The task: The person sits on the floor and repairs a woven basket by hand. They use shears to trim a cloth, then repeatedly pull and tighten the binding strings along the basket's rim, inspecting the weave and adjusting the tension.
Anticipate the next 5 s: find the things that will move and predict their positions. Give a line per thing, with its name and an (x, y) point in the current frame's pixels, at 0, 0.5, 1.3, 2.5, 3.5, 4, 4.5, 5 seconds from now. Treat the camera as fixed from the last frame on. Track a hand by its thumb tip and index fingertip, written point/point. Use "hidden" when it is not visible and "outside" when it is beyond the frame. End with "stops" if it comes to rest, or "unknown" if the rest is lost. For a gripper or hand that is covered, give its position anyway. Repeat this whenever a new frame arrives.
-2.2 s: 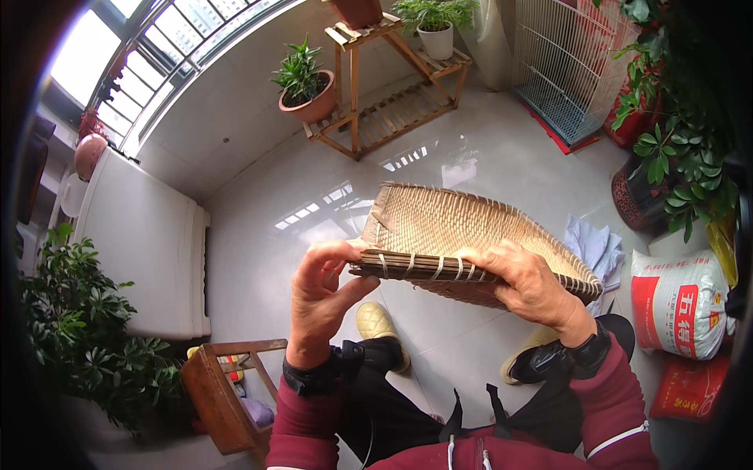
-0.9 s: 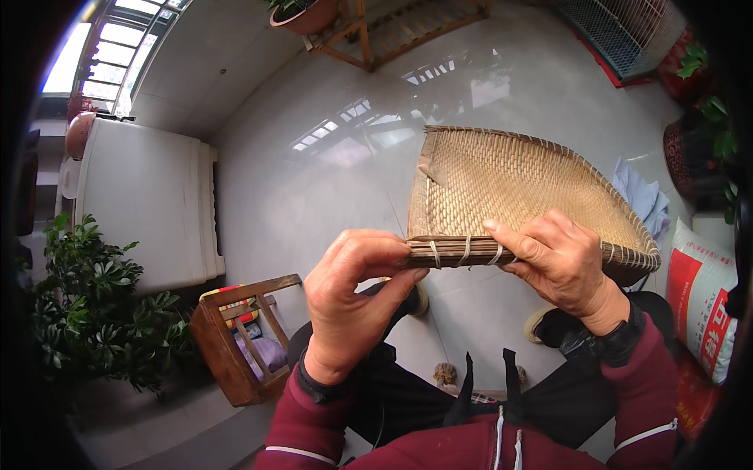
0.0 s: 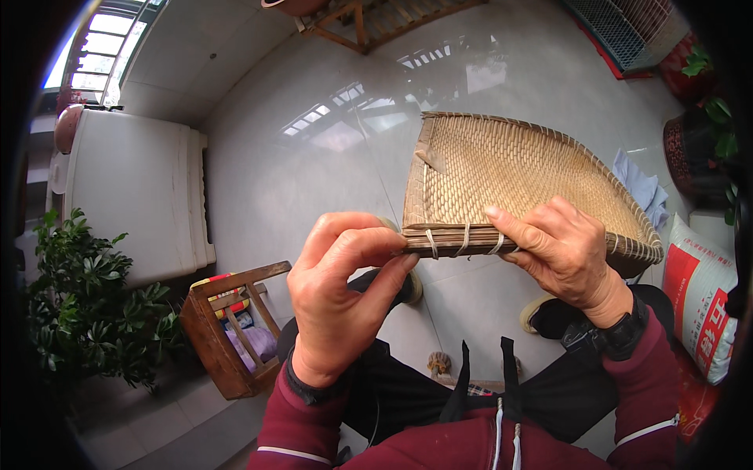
woven wicker winnowing basket: (515, 186) (522, 182) (516, 192) (530, 183) (563, 189) (613, 179) (613, 167) (604, 174)
left hand: (408, 257)/(399, 241) (410, 255)/(404, 236) (398, 268)/(395, 263) (421, 268)/(426, 216) (468, 267)/(479, 216) (515, 253)/(502, 191) (503, 230)/(502, 192) (486, 256)/(496, 218)
right hand: (505, 259)/(490, 211) (511, 253)/(497, 207) (505, 260)/(488, 218) (511, 260)/(507, 214) (519, 251)/(510, 208) (548, 241)/(540, 200) (537, 234)/(543, 194) (529, 254)/(534, 212)

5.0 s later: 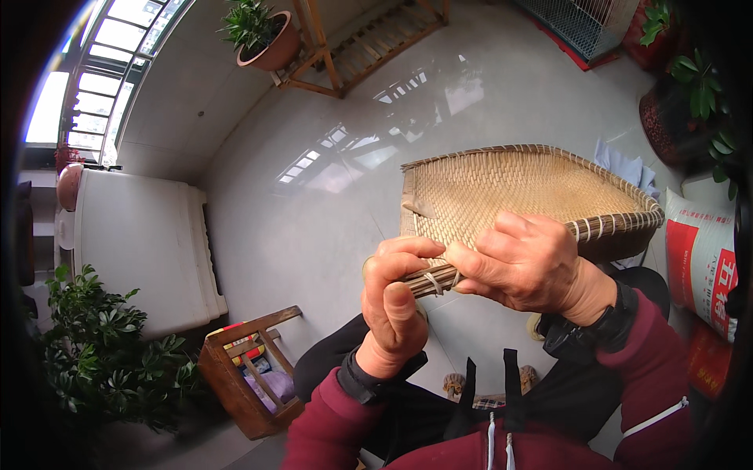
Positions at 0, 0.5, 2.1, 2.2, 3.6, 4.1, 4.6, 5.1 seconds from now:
woven wicker winnowing basket: (515, 204) (474, 208) (432, 290) (438, 293) (469, 213) (531, 187) (607, 170) (592, 161)
left hand: (397, 297)/(420, 262) (382, 292)/(405, 278) (394, 266)/(386, 222) (400, 264)/(392, 220) (407, 160)/(416, 145) (425, 132)/(430, 108) (459, 91)/(457, 67) (427, 74)/(428, 56)
right hand: (456, 286)/(453, 251) (445, 298)/(436, 261) (422, 255)/(424, 229) (427, 252)/(428, 227) (515, 163)/(512, 145) (630, 138)/(605, 135) (666, 162)/(658, 168) (650, 191)/(649, 173)

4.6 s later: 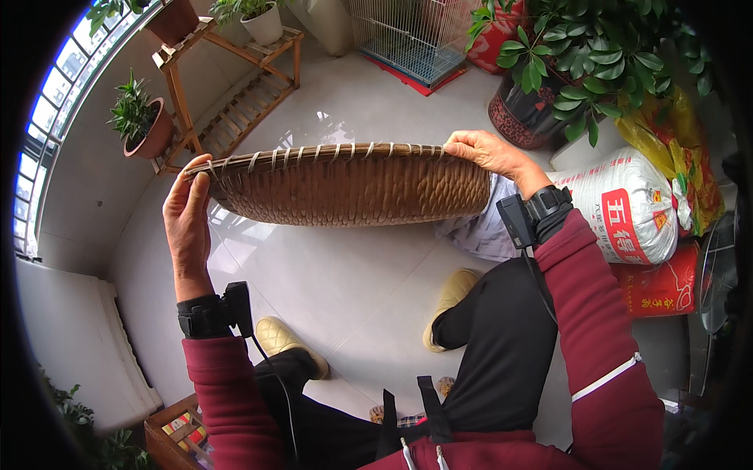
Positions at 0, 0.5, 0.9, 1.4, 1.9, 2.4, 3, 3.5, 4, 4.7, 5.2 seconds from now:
woven wicker winnowing basket: (351, 186) (331, 185) (302, 202) (310, 230) (356, 237) (355, 246) stops
left hand: (199, 177)/(204, 158) (184, 172)/(190, 155) (171, 187)/(176, 171) (223, 293)/(217, 280) (288, 320)/(289, 313) (290, 326)/(289, 314) (291, 326)/(292, 320) (288, 325)/(292, 332) (282, 321)/(290, 328) (283, 318)/(290, 326) (264, 312)/(270, 321)
right hand: (445, 148)/(449, 157) (430, 183)/(434, 167) (368, 195)/(378, 179) (368, 259)/(359, 245) (402, 292)/(391, 282) (404, 300)/(394, 290) (400, 296)/(379, 287) (405, 298)/(384, 289) (402, 301)/(381, 293) (401, 297)/(380, 289) (393, 294)/(380, 283)

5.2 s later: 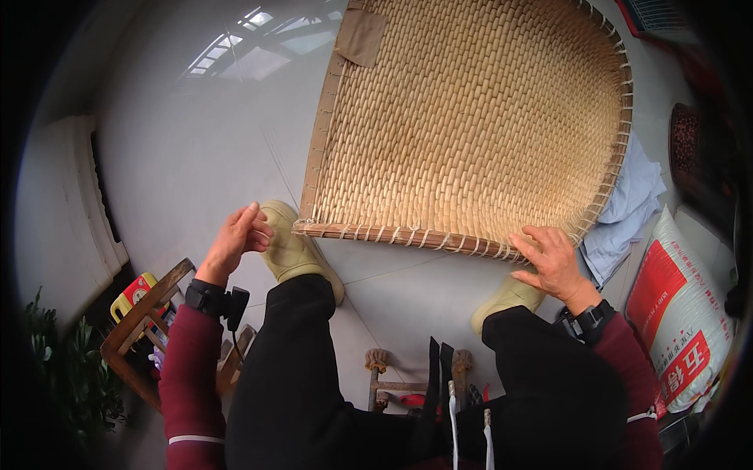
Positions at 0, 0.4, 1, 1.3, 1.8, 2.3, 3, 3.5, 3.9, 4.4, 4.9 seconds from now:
woven wicker winnowing basket: (471, 123) (481, 109) (481, 109) (481, 109) (481, 109) (481, 109) (484, 103) (386, 121) (397, 141) (408, 138) (415, 147)
left hand: (254, 202)/(263, 217) (233, 319)/(235, 310) unknown
right hand: (522, 264)/(517, 239) (604, 305)/(607, 293) unknown

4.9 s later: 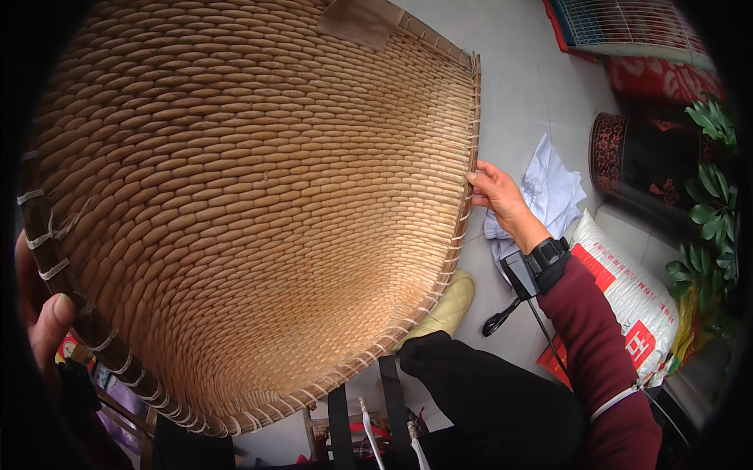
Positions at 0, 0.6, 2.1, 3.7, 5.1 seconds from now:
woven wicker winnowing basket: (277, 206) (288, 207) (287, 210) (283, 218) (328, 212)
left hand: (69, 298)/(59, 231) (70, 293)/(55, 215) (69, 302)/(52, 234) (61, 300)/(53, 237) (71, 335)/(48, 280)
right hand: (467, 174)/(462, 166) (469, 176)/(466, 166) (474, 181)/(464, 164) (469, 193)/(461, 178) (512, 176)/(465, 170)

